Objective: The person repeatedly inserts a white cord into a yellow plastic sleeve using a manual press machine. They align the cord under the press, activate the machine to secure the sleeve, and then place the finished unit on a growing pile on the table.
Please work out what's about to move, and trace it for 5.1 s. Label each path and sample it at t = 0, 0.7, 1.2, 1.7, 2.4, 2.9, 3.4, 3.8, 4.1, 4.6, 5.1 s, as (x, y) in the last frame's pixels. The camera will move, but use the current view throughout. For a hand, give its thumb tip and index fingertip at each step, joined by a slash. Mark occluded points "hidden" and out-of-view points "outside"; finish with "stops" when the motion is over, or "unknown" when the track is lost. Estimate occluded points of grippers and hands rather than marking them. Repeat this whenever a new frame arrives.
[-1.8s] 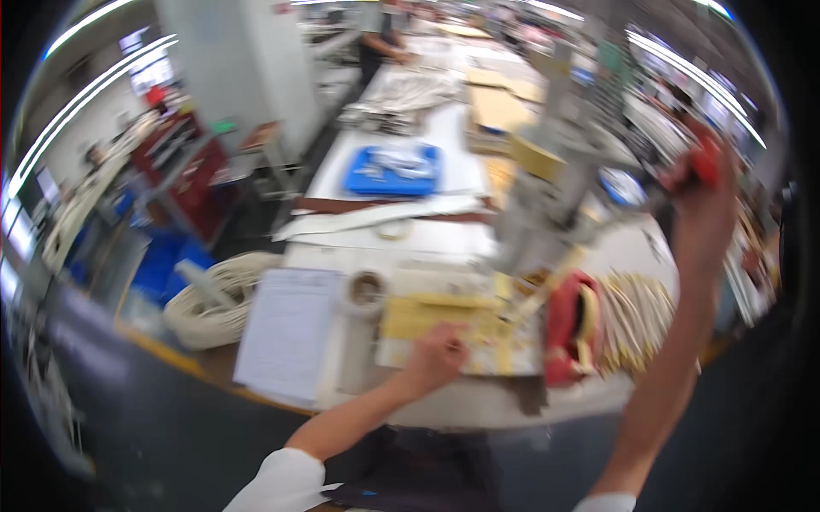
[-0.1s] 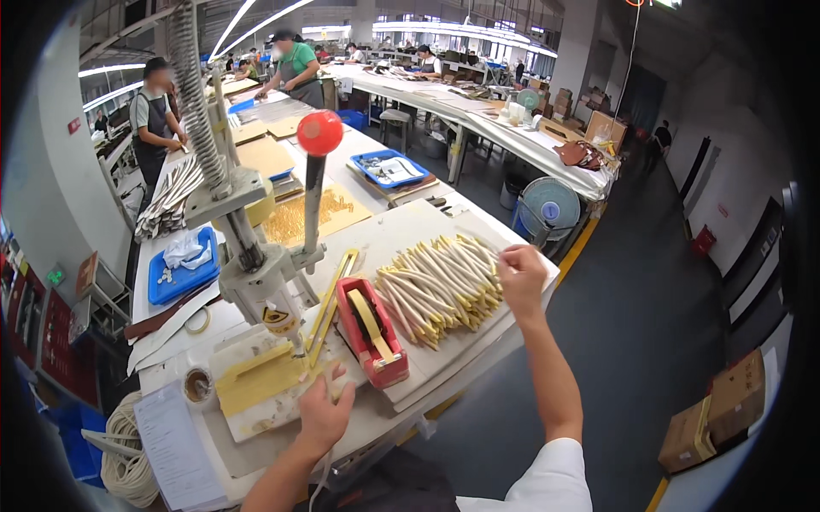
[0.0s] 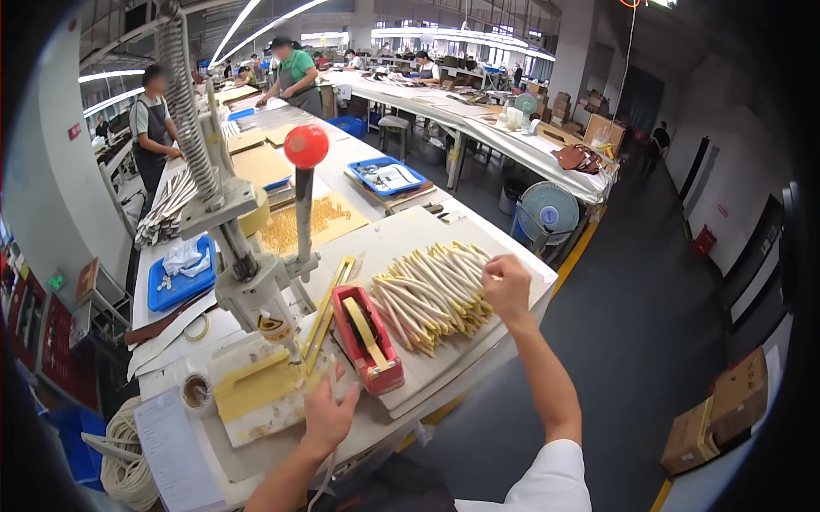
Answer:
long white cord: (331, 463) (348, 378) (340, 373) (293, 403) (309, 460) (253, 425) (257, 420) (254, 420) (253, 421) (253, 418) (252, 429)
left hand: (354, 388)/(335, 364) (370, 372)/(356, 348) (363, 375)/(346, 349) (299, 403)/(312, 402) (310, 467)/(313, 462) (228, 441)/(223, 436) (231, 439)/(227, 434) (227, 442)/(222, 435) (227, 439)/(223, 432) (225, 436)/(221, 432) (250, 468)/(253, 466)
right hand: (488, 273)/(489, 271) (431, 354)/(439, 324) (385, 370)/(412, 323) (395, 375)/(426, 328) (321, 459)/(312, 447) (306, 406)/(306, 398) (308, 401)/(306, 393) (308, 401)/(308, 393) (309, 400)/(309, 393) (307, 401)/(307, 393) (403, 332)/(412, 334)

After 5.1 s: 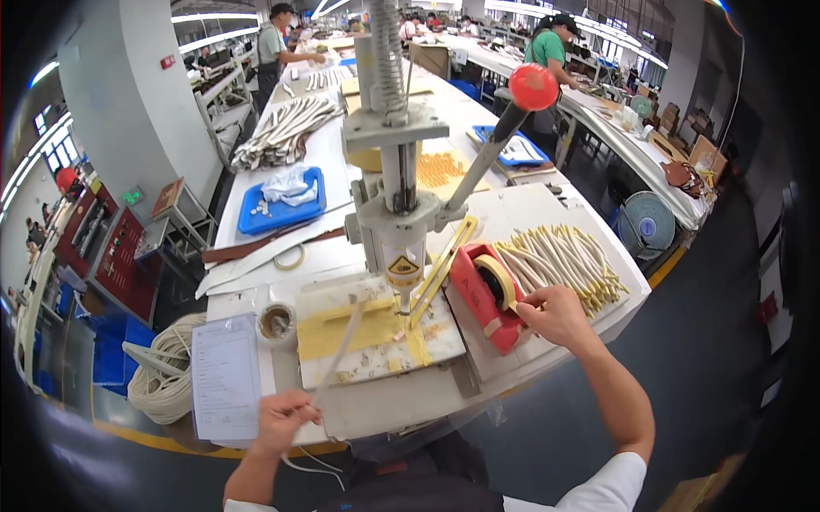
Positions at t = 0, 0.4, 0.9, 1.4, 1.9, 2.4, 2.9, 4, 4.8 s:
long white cord: (331, 371) (402, 392) (413, 376) (445, 368) (465, 391) (465, 392) (474, 405) (484, 410) (459, 415)
piece of yellow masking tape: hidden hidden (514, 325) (536, 329) (435, 418) (436, 415) (437, 429) (454, 432) (426, 431)
left hand: (315, 412)/(318, 411) (367, 430)/(372, 428) (378, 417)/(381, 416) (397, 412)/(401, 411) (427, 422)/(431, 411) (426, 426)/(429, 412) (441, 432)/(431, 427) (443, 439)/(441, 419) (422, 440)/(422, 434)
right hand: (520, 305)/(524, 309) (510, 307)/(512, 315) (518, 335)/(520, 350) (540, 333)/(539, 341) (437, 425)/(451, 423) (439, 422)/(450, 421) (451, 428)/(451, 418) (464, 440)/(453, 401) (433, 434)/(428, 426)

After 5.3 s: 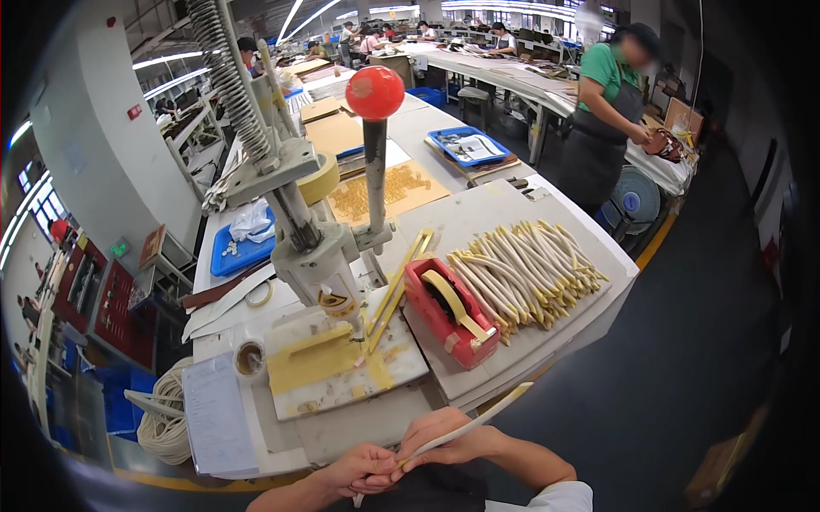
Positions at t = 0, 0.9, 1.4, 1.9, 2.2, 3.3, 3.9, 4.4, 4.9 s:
long white cord: (442, 439) (419, 411) (359, 403) (355, 369) (351, 370) (364, 365) stops
piece of yellow masking tape: (401, 463) (370, 426) (355, 407) (364, 360) (367, 351) (374, 349) stops
left hand: (390, 457)/(395, 478) (386, 453)/(396, 464) (323, 445)/(322, 433) (333, 399)/(330, 390) (334, 394)/(331, 383) (354, 380)/(353, 373) stops
right hand: (411, 466)/(403, 458) (396, 440)/(382, 441) (377, 368)/(371, 359) (383, 330)/(397, 302) (383, 326)/(392, 306) (390, 318)/(400, 321) (389, 323)/(398, 315) stops

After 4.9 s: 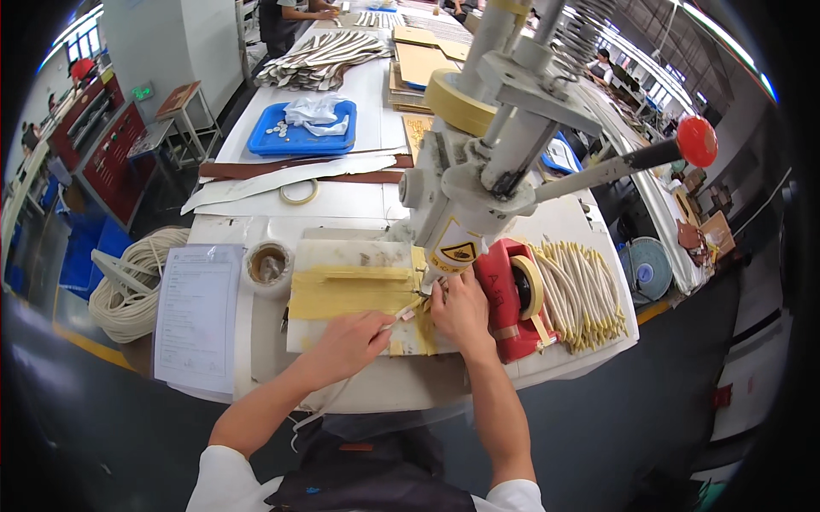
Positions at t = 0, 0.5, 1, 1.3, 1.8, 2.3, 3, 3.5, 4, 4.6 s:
press lever with red knob: (630, 163) (630, 163) (630, 163) (630, 163) (630, 163) (630, 163) (624, 165) (560, 282) (613, 167) (617, 154)
long white cord: (395, 320) (399, 318) (401, 314) (396, 319) (397, 318) (403, 308) (398, 314) (393, 320) (373, 314) (362, 359)
short yellow-tipped cord piece: hidden hidden hidden hidden hidden hidden hidden hidden (460, 256) (444, 267)
left hand: (388, 334)/(390, 322) (389, 330)/(393, 318) (388, 332)/(392, 319) (391, 332)/(395, 319) (390, 332)/(396, 320) (387, 331)/(389, 322) (386, 331)/(388, 320) (386, 333)/(388, 322) (373, 324)/(372, 304) (385, 323)/(386, 296)
right hand: (434, 286)/(447, 277) (436, 287)/(447, 278) (439, 286)/(448, 276) (436, 295)/(445, 268) (430, 301)/(440, 267) (436, 303)/(455, 270) (702, 99)/(677, 109) (641, 379)/(600, 395) (704, 113)/(651, 88) (448, 302)/(441, 281)

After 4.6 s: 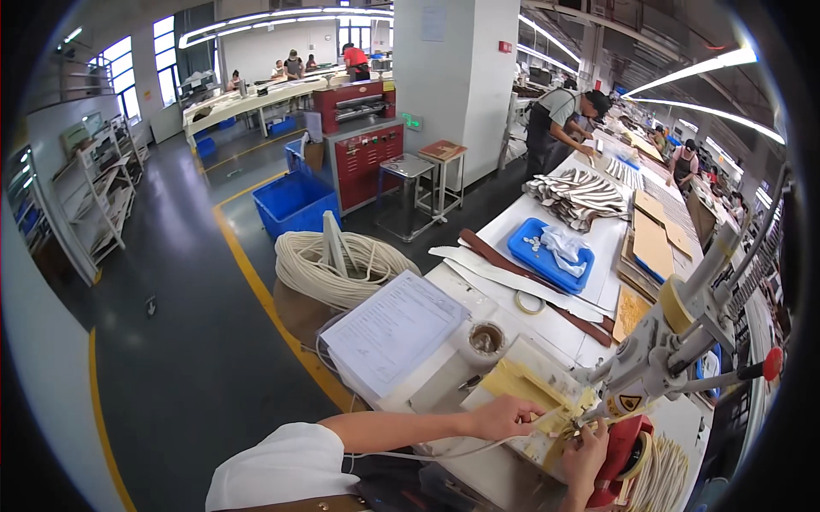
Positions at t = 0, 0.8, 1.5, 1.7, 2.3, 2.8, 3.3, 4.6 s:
long white cord: (493, 444) (480, 428) (503, 418) (494, 432) (493, 480) (504, 495) (496, 495) (500, 457)
short yellow-tipped cord piece: (592, 417) (633, 468) (643, 478) (650, 483) hidden hidden hidden hidden
left hand: (533, 430)/(545, 413) (509, 421)/(518, 407) (509, 419)/(520, 406) (507, 431)/(515, 424) (482, 483)/(485, 473) (428, 464)/(427, 464) (382, 478)/(381, 478) (391, 407)/(407, 395)
right hand: (576, 444)/(582, 426) outside (637, 497)/(639, 497) (641, 504)/(646, 501) (501, 492)/(508, 482) (552, 510)/(560, 497) (569, 504)/(589, 490) outside

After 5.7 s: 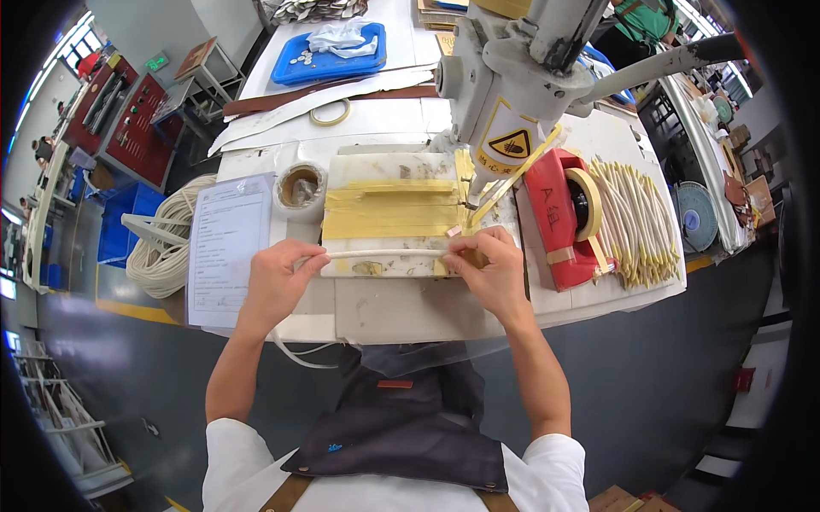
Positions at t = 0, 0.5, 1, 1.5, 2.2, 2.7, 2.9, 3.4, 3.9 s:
long white cord: (378, 253) (379, 253) (380, 254) (379, 253) (400, 255) (476, 302) (476, 283) (526, 288) (538, 326)
piece of yellow masking tape: hidden hidden hidden hidden (590, 254) (598, 249) (596, 265) (608, 293) (493, 348)
left hand: (324, 260)/(322, 251) (317, 265)/(315, 259) (311, 267)/(311, 260) (312, 268)/(312, 259) (329, 305)/(336, 304) (402, 338)/(410, 338) (404, 326)/(412, 326) (450, 325)/(458, 321) (478, 350)/(487, 335)
right hand: (452, 260)/(457, 247) (459, 257)/(455, 238) (461, 257)/(461, 234) (469, 262)/(467, 235) (601, 247)/(600, 253) (612, 258)/(598, 261) (611, 280)/(602, 287) (612, 297)/(607, 302) (493, 355)/(510, 359)

